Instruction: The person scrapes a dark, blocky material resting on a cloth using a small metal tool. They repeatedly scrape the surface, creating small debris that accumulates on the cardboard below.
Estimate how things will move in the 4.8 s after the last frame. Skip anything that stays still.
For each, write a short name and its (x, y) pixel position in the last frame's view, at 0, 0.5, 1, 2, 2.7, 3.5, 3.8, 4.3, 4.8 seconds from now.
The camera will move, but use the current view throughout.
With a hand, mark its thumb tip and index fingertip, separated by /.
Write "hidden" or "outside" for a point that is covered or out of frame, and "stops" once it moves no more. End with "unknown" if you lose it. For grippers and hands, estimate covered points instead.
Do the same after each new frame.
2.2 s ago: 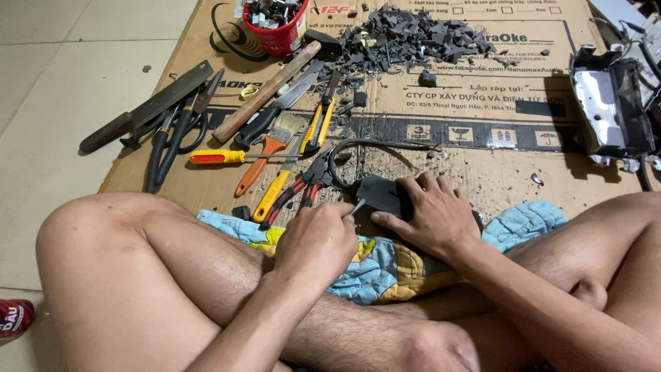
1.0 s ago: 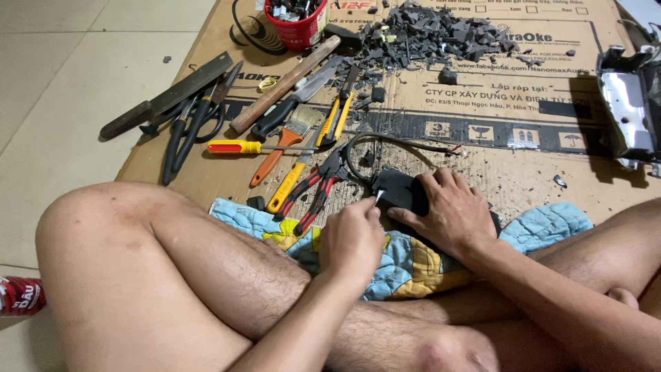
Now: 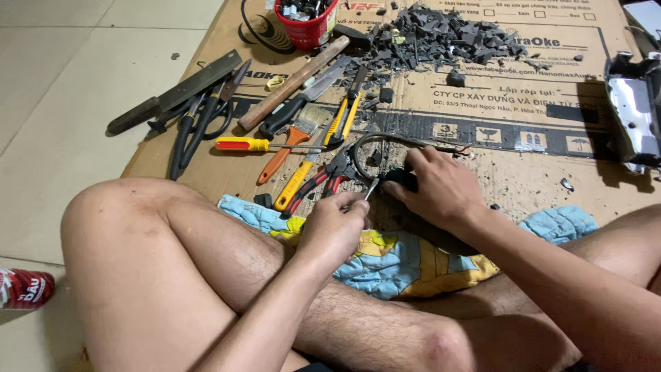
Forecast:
black resin block with attached cable: (407, 186) (456, 208) (421, 196) stops
small metal scraping tool with yellow handle: (369, 192) (368, 199) (378, 202) (393, 197) (400, 194) (397, 190) (392, 195) stops
left hand: (366, 206)/(367, 201) (367, 218)/(367, 215) (373, 218)/(380, 212) (381, 213)/(397, 205) (401, 210)/(404, 198) (391, 223)/(396, 205) (384, 192)/(394, 199) (385, 212)/(396, 203) (383, 211)/(394, 203)
right hand: (386, 186)/(408, 169) (392, 189)/(391, 172) (396, 206)/(428, 174) (397, 210)/(425, 183) stops

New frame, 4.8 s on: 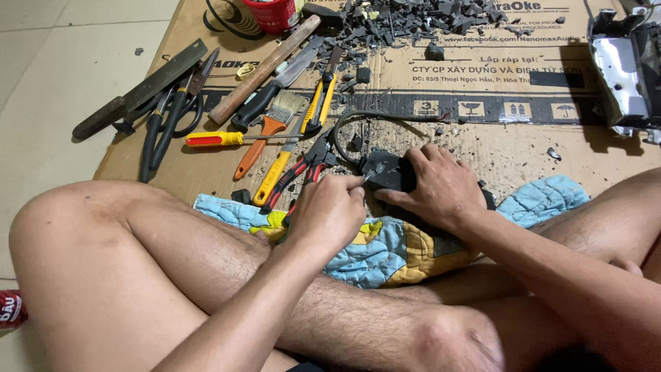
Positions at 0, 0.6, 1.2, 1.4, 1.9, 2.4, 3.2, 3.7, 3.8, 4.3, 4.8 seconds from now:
black resin block with attached cable: (399, 176) (401, 175) (400, 173) (400, 172) (398, 173) (398, 174) (397, 172) (397, 177) (396, 180) (397, 179) (412, 177)
small metal scraping tool with yellow handle: (367, 179) (371, 172) (367, 171) (369, 166) (357, 180) (363, 179) (362, 178) (362, 177) (360, 177) (363, 176) (363, 196)
left hand: (360, 196)/(373, 187) (373, 183)/(380, 180) (362, 184)/(373, 176) (361, 200)/(367, 179) (353, 199)/(360, 192) (357, 197)/(364, 190) (352, 181)/(359, 181) (352, 193)/(364, 181) (348, 204)/(359, 195) (360, 192)/(368, 184) (363, 215)/(376, 204)

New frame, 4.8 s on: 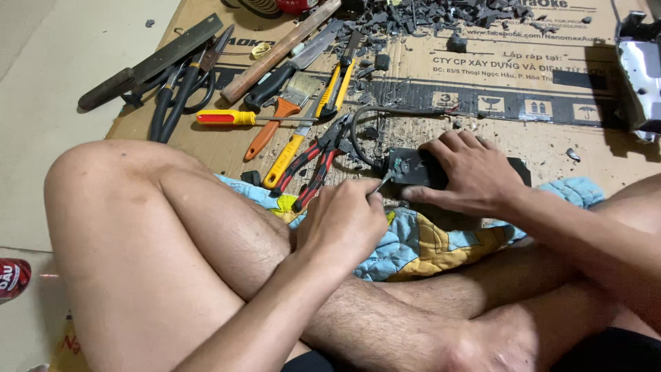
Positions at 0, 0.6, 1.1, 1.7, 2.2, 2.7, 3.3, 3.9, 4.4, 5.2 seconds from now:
black resin block with attached cable: (426, 170) (424, 171) (422, 171) (425, 171) (423, 170) (423, 166) (422, 156) (416, 187) (416, 182) (416, 181)
small metal scraping tool with yellow handle: (380, 184) (383, 180) (383, 178) (383, 177) (386, 176) (387, 169) (381, 173) (375, 176) (377, 184) (383, 182)
left hand: (380, 202)/(391, 194) (376, 205)/(384, 194) (383, 202)/(393, 191) (378, 203)/(388, 195) (385, 201)/(393, 192) (381, 199)/(389, 185) (406, 165)/(407, 159) (370, 186)/(386, 188) (369, 198)/(379, 193) (380, 194)/(381, 186)
right hand: (401, 192)/(425, 152) (395, 192)/(425, 156) (394, 191)/(425, 159) (394, 192)/(427, 157) (392, 191)/(427, 159) (395, 185)/(427, 155) (428, 171)/(439, 158) (387, 209)/(421, 170) (383, 201)/(418, 169) (386, 194)/(419, 165)

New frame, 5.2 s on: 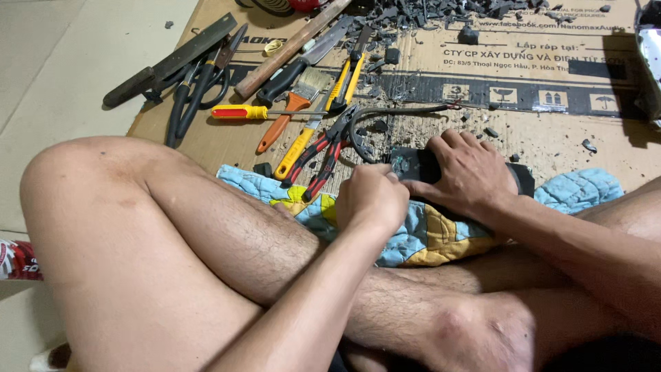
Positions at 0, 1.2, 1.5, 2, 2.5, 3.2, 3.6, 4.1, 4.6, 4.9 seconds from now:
black resin block with attached cable: (426, 168) (428, 161) (431, 159) (450, 178) (450, 178) (429, 165) stops
small metal scraping tool with yellow handle: (393, 170) (392, 168) (391, 149) (378, 158) (390, 169) (400, 159) (402, 153) hidden hidden hidden
left hand: (390, 181)/(391, 174) (389, 166)/(398, 173) (383, 162)/(386, 158) (366, 170)/(369, 162) (382, 181)/(388, 172) (396, 170)/(399, 166) (399, 172)/(400, 163) (382, 166)/(386, 162) (381, 163)/(389, 166) (389, 181)/(391, 172)
right hand: (397, 183)/(431, 155) (403, 173)/(435, 151) (399, 167)/(432, 154) (386, 150)/(383, 142) (422, 115)/(437, 98) (408, 190)/(431, 151) (410, 188)/(430, 152) (406, 194)/(428, 152) stops

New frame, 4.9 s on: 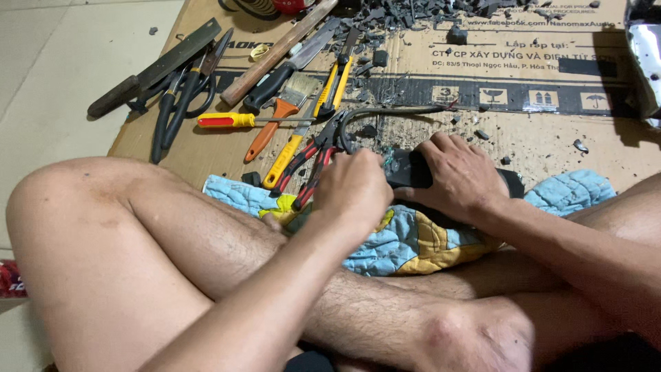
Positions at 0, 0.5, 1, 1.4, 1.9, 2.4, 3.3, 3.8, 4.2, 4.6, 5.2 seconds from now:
black resin block with attached cable: (416, 170) (413, 177) (415, 175) (415, 176) (415, 177) (415, 173) (415, 168) (417, 166) (419, 168) (413, 188) (412, 188)
small metal scraping tool with yellow handle: hidden (374, 163) (379, 168) (377, 173) (378, 174) (382, 174) (380, 158) (385, 161) (380, 147) (364, 153) (369, 149)
left hand: (379, 189)/(381, 179) (371, 179)/(378, 181) (366, 183)/(375, 190) (366, 185)/(377, 181) (375, 208)/(382, 192) (396, 188)/(398, 182) (383, 177)/(391, 177) (380, 174)/(383, 168) (382, 161)/(382, 156) (376, 184)/(366, 167) (373, 176)/(367, 164)
right hand: (398, 198)/(421, 157) (395, 205)/(419, 161) (394, 204)/(416, 162) (396, 202)/(416, 159) (394, 203)/(417, 161) (401, 196)/(426, 157) (394, 193)/(431, 160) (395, 190)/(431, 156) (397, 190)/(429, 157) (391, 219)/(413, 171) (391, 217)/(412, 171)

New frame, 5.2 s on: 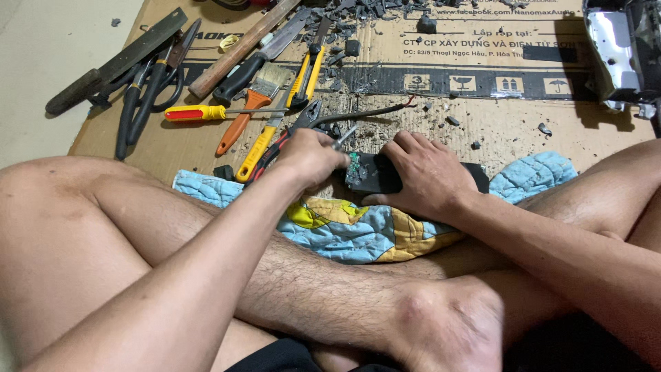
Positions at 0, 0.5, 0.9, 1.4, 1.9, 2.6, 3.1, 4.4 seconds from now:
black resin block with attached cable: (384, 175) (384, 174) (393, 156) stops
small metal scraping tool with yellow handle: (343, 138) (328, 126) (344, 170) (356, 162) (354, 161) (359, 161) (356, 152) (362, 165)
left hand: (348, 165)/(342, 154) (339, 158)/(331, 147) (334, 182)/(340, 176) (343, 181)/(357, 182) (338, 186)/(355, 179) (342, 180)/(354, 172) (355, 170)/(362, 167) (361, 185)/(365, 174)
right hand: (366, 205)/(386, 159) (367, 202)/(385, 158) (368, 179)/(397, 143) (367, 180)/(395, 142) (368, 183)/(394, 142) (369, 185)/(395, 143) (368, 186)/(397, 144) (374, 183)/(397, 144)

